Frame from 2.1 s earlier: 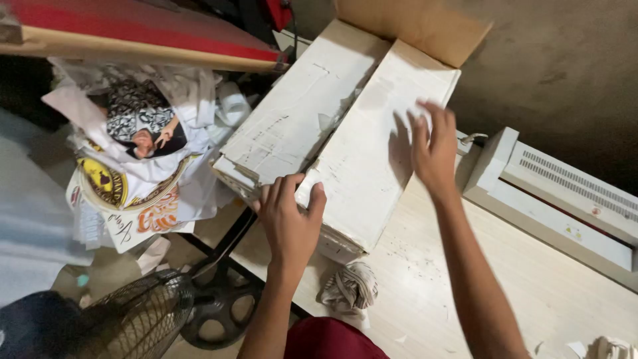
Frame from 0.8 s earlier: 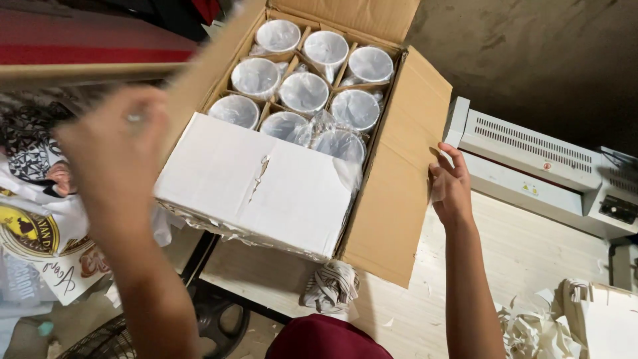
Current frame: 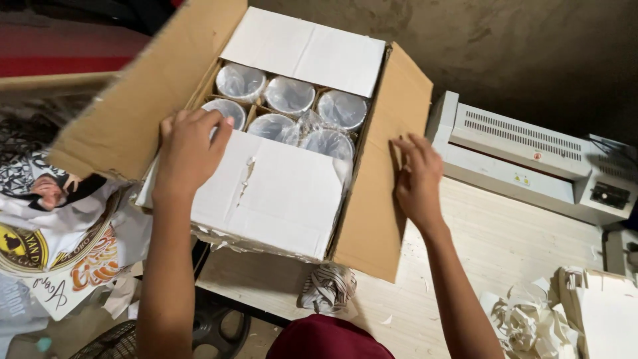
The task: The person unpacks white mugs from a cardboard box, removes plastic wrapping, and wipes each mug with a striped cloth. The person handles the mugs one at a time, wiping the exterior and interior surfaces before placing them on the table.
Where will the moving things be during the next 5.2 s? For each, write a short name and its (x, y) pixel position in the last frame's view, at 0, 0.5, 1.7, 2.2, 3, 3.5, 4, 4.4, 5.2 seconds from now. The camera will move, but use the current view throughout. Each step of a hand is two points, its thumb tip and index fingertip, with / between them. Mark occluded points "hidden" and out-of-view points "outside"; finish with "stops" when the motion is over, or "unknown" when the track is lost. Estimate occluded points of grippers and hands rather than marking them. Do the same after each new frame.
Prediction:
white ceramic mug: hidden (308, 205) (308, 205) (307, 198) (298, 202) (291, 197) (310, 178) (380, 144) (483, 215)
clear plastic bag: hidden (310, 201) (310, 201) (308, 193) (300, 198) (295, 192) (314, 169) (385, 140) (492, 214)
left hand: (230, 123)/(223, 129) (102, 221)/(105, 225) (316, 225)/(315, 205) (321, 230)/(312, 226) (315, 227)/(303, 227) (300, 218)/(304, 215) (312, 189)/(305, 173) (356, 221)/(320, 164) (451, 224)/(424, 200)
right hand: (410, 173)/(396, 142) (404, 173)/(389, 143) (396, 176)/(389, 152) (396, 177)/(388, 153) (327, 190)/(322, 183) (322, 180)/(320, 172) (346, 155)/(341, 144) (423, 134)/(416, 133) (524, 233)/(525, 225)

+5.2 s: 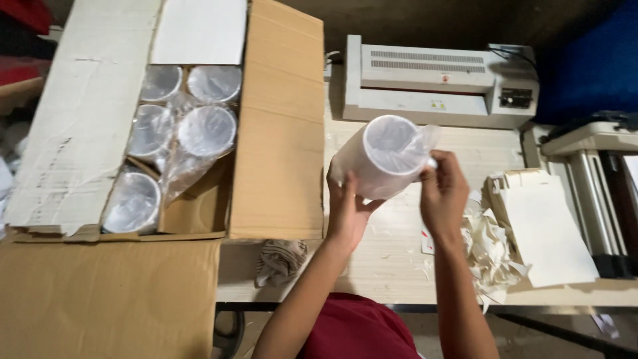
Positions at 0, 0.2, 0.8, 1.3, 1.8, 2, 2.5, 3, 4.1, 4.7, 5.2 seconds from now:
white ceramic mug: (381, 158) (390, 168) (401, 173) (400, 178) (401, 193) (400, 197) (397, 200) (395, 198) (399, 196) (392, 199) (391, 201)
clear plastic bag: (389, 155) (394, 166) (406, 164) (401, 170) (400, 185) (396, 190) (396, 197) (395, 198) (406, 212) (399, 216) (385, 211)
left hand: (352, 175)/(336, 158) (346, 163)/(386, 160) (365, 169)/(397, 164) (372, 167)/(398, 162) (375, 182)/(387, 185) (366, 196)/(381, 194) (373, 193)/(361, 188) (378, 195)/(376, 189) (404, 226)/(398, 174) (388, 229)/(370, 175) (392, 228)/(371, 190)
right hand: (424, 164)/(424, 156) (422, 180)/(423, 172) (433, 188)/(444, 182) (454, 189)/(452, 183) (419, 200)/(428, 184) (416, 204)/(425, 188) (410, 204)/(417, 192) (406, 200)/(411, 193) (402, 229)/(412, 217) (414, 231)/(415, 234) (403, 204)/(414, 200)

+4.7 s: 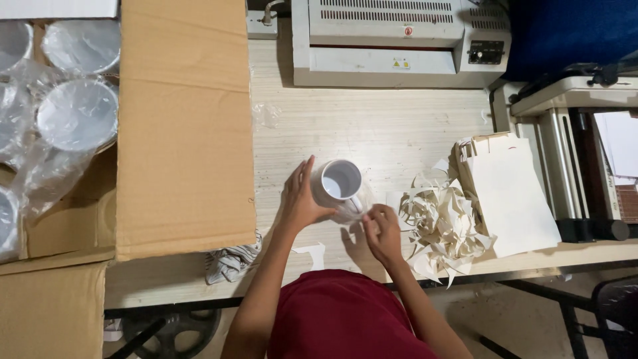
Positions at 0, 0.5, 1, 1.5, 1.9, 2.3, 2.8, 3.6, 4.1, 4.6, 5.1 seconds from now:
white ceramic mug: (340, 182) (340, 184) (343, 184) (346, 178) (351, 174) (371, 172) (358, 178) (354, 174) stops
clear plastic bag: (348, 201) (335, 195) (327, 192) (324, 191) (320, 186) (310, 190) (303, 193) (314, 181) (326, 182) (339, 182) (336, 189)
left hand: (336, 216)/(312, 157) (344, 212)/(319, 171) (344, 213)/(306, 169) (326, 205)/(313, 176) (314, 200)/(305, 177) (290, 195)/(281, 183) (279, 195)/(271, 190) (293, 190)/(288, 175) (314, 185)/(320, 168) (313, 181)/(315, 167) (347, 221)/(347, 181)
right hand: (365, 216)/(367, 219) (351, 188)/(365, 181) (362, 189)/(366, 185) (368, 186)/(366, 184) (372, 184)/(368, 182) (393, 188)/(388, 182) (373, 184)/(376, 183) (371, 180)/(381, 173) (323, 209)/(337, 161) (346, 196)/(348, 182) (346, 204)/(348, 190)

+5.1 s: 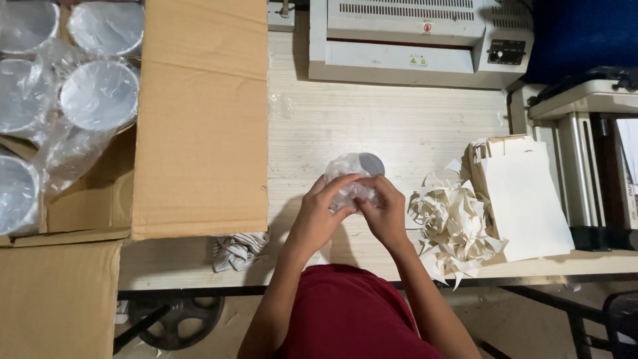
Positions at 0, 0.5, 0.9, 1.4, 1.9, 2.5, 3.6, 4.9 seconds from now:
white ceramic mug: (367, 169) (367, 169) (367, 169) (367, 169) (367, 169) (367, 169) (367, 169) (355, 175)
clear plastic bag: (349, 182) (359, 203) (349, 194) (45, 245) (66, 180) (77, 178) stops
striped cloth: (239, 251) (239, 251) (239, 251) (239, 251) (239, 251) (239, 251) (258, 238) (474, 196)
left hand: (360, 215)/(360, 175) (350, 209)/(358, 196) (348, 209)/(333, 171) (104, 265)/(94, 259) (87, 214)/(38, 192) (141, 201)/(111, 206) (276, 218)/(265, 220) (374, 202)/(382, 199)
right hand: (357, 198)/(360, 184) (368, 209)/(357, 173) (360, 201)/(360, 186) (354, 216)/(349, 178) (356, 210)/(353, 183) (345, 211)/(340, 188) (348, 209)/(340, 204) (548, 218)/(525, 192)

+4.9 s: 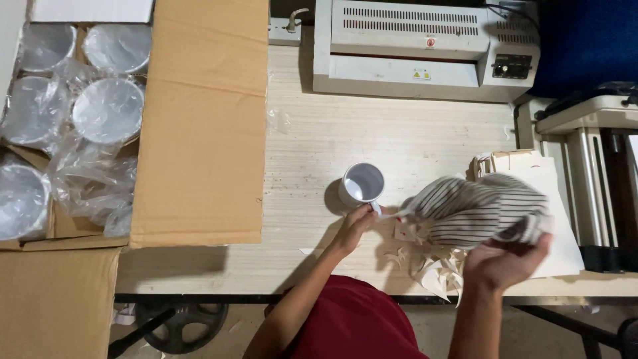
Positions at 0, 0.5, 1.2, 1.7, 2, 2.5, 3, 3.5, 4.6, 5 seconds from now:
white ceramic mug: (361, 185) (349, 175) (350, 166) (371, 189) (375, 189) (361, 199) (349, 209) (339, 185) (357, 173) (355, 175)
striped cloth: (477, 211) (417, 204) (383, 173) (394, 201) (388, 218) (351, 236) (373, 181) (369, 191) (354, 217) (352, 221)
left hand: (377, 214)/(385, 211) (330, 180)/(335, 198) (330, 181)/(334, 198) (333, 185)/(334, 201) (337, 174)/(333, 191) (341, 159)/(344, 182) (343, 174)/(361, 182) (315, 166)/(342, 161) (347, 165)/(348, 166) (345, 172)/(340, 161)
right hand: (550, 236)/(528, 208) (438, 223)/(427, 198) (374, 186)/(372, 175) (400, 178)/(381, 180) (402, 176)/(380, 181) (374, 186)/(358, 191) (371, 177)/(364, 187) (384, 204)/(369, 204) (346, 195)/(355, 166) (343, 178)/(346, 162)

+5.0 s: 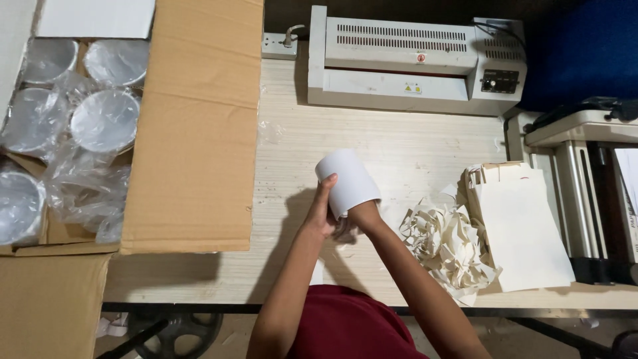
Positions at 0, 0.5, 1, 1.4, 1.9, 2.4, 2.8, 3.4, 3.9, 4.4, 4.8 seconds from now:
white ceramic mug: (348, 182) (327, 177) (331, 176) (334, 175) (339, 171) (338, 171) (338, 180) (333, 182) (339, 197) (368, 203) (336, 188)
striped cloth: (345, 228) (375, 215) (332, 180) (337, 167) (355, 171) (362, 155) (397, 178) (366, 199) (375, 188) (355, 229) (366, 215)
left hand: (336, 180)/(333, 169) (304, 166)/(329, 169) (321, 180)/(343, 178) (311, 159)/(338, 157) (326, 159)/(348, 159) (317, 160)/(348, 160) (316, 168)/(341, 177) (310, 165)/(341, 164) (319, 174)/(354, 177) (344, 183)/(340, 176) (298, 167)/(331, 167)
right hand: (335, 185)/(338, 170) (404, 199)/(374, 190) (329, 188)/(321, 168) (346, 186)/(340, 156) (366, 157)/(359, 142) (370, 178)/(370, 154) (431, 178)/(412, 164) (377, 218)/(353, 210) (350, 212)/(359, 189) (380, 191)/(363, 185) (400, 195)/(359, 195)

